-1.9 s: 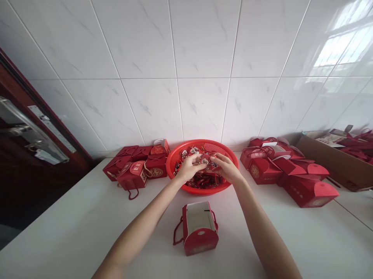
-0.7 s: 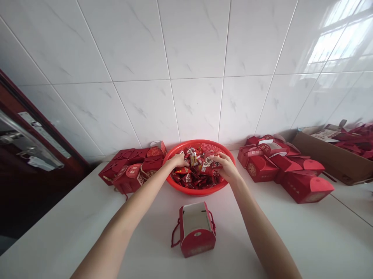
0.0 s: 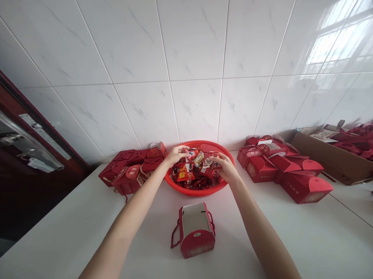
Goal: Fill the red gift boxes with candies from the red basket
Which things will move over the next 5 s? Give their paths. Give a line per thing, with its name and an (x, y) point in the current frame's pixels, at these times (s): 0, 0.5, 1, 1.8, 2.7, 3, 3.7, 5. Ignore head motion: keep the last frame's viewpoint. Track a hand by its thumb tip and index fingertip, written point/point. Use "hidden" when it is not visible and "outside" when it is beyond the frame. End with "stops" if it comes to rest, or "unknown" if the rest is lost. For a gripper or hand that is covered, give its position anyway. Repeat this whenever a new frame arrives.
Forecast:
left hand: (190, 155)/(190, 149) (187, 150)/(188, 147) (196, 157)/(194, 156) (189, 210)/(194, 206) (174, 172)/(179, 171) (176, 172)/(182, 170) (190, 160)/(193, 149) (181, 171)/(188, 169)

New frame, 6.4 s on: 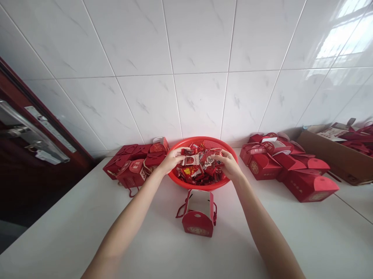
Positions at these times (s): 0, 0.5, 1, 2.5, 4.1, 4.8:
handful of red wrapped candies: (210, 161) (211, 161) (211, 162) (204, 183) (195, 209) (197, 214)
red and white candy packet: (191, 160) (184, 159) (191, 167) (201, 216) hidden hidden
left hand: (187, 157)/(191, 149) (181, 154)/(186, 149) (189, 162)/(191, 154) (193, 214)/(198, 199) (188, 236)/(196, 196) (190, 235)/(198, 195)
right hand: (211, 155)/(211, 153) (211, 156)/(213, 154) (210, 156)/(212, 154) (202, 193)/(197, 183) (190, 210)/(187, 206) (202, 209)/(196, 209)

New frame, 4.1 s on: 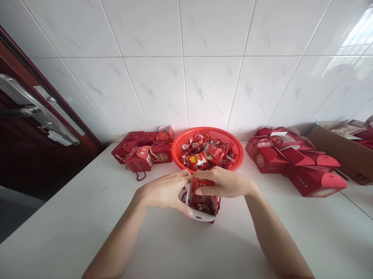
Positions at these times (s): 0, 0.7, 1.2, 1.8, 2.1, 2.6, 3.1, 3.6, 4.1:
red gift box with gold emblem: (202, 201) (203, 202) (205, 202) (210, 202) (212, 204) (212, 205) (208, 209) (205, 209) (203, 208)
right hand: (197, 194)/(194, 191) (208, 194)/(201, 195) (213, 198)/(212, 200) (217, 197)/(213, 197) (216, 200)/(212, 190) (216, 204)/(209, 184) (214, 209)/(204, 185) (214, 212)/(203, 184) (220, 193)/(215, 186)

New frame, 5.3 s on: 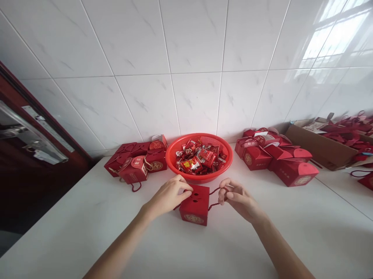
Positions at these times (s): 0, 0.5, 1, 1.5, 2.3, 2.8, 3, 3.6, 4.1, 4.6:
red gift box with gold emblem: (195, 205) (205, 205) (208, 213) (217, 223) (269, 181) (292, 173) stops
left hand: (191, 191)/(193, 195) (195, 197)/(197, 194) (186, 186)/(190, 177) (222, 200)/(228, 183) (211, 224)/(213, 219) (206, 231)/(208, 228) (207, 232)/(207, 229) (198, 227)/(201, 222) (128, 165)/(126, 160) (113, 164)/(116, 166)
right hand: (226, 193)/(222, 189) (239, 193)/(228, 187) (227, 185)/(224, 184) (212, 194)/(209, 178) (271, 159)/(271, 154) (276, 163)/(275, 158) (254, 177)/(250, 174) (270, 179)/(269, 175) (257, 175)/(254, 174) (229, 177)/(227, 179)

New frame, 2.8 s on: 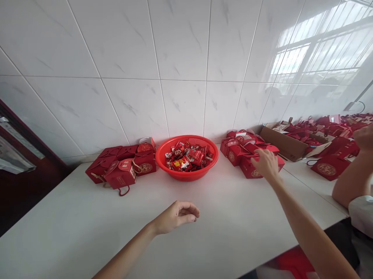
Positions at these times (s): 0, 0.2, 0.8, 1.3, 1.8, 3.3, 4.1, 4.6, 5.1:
red gift box with white printed panel: (121, 174) (121, 174) (121, 174) (120, 174) (117, 177) (186, 201) (186, 199) stops
left hand: (198, 220)/(199, 218) (199, 220)/(199, 219) (191, 217)/(193, 214) (117, 167)/(113, 163) (100, 167)/(102, 169) (176, 186)/(179, 186) (178, 191)/(183, 181) (193, 192)/(186, 182) (169, 200)/(183, 181)
right hand: (252, 158)/(252, 154) (236, 171)/(234, 169) (250, 172)/(249, 169) (239, 169)/(237, 169) (216, 171)/(214, 173) (198, 209)/(195, 220) (189, 210)/(184, 216) (191, 209)/(190, 195) (202, 200)/(203, 189)

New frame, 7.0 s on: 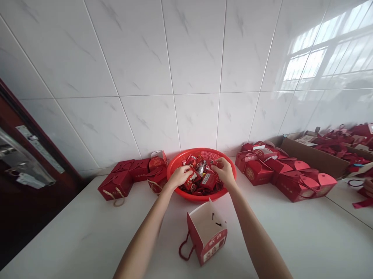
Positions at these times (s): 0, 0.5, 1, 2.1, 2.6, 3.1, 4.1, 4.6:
gold and white wrapped candy: hidden hidden hidden (200, 156) (205, 165) stops
left hand: (193, 171)/(190, 176) (191, 174)/(195, 170) (204, 174)/(201, 167) (190, 158)/(192, 157) (193, 160)/(194, 162) unknown
right hand: (212, 165)/(214, 163) (220, 161)/(220, 159) (217, 162)/(217, 162) (217, 162)/(217, 159) (217, 164)/(216, 157) (216, 163)/(215, 160) stops

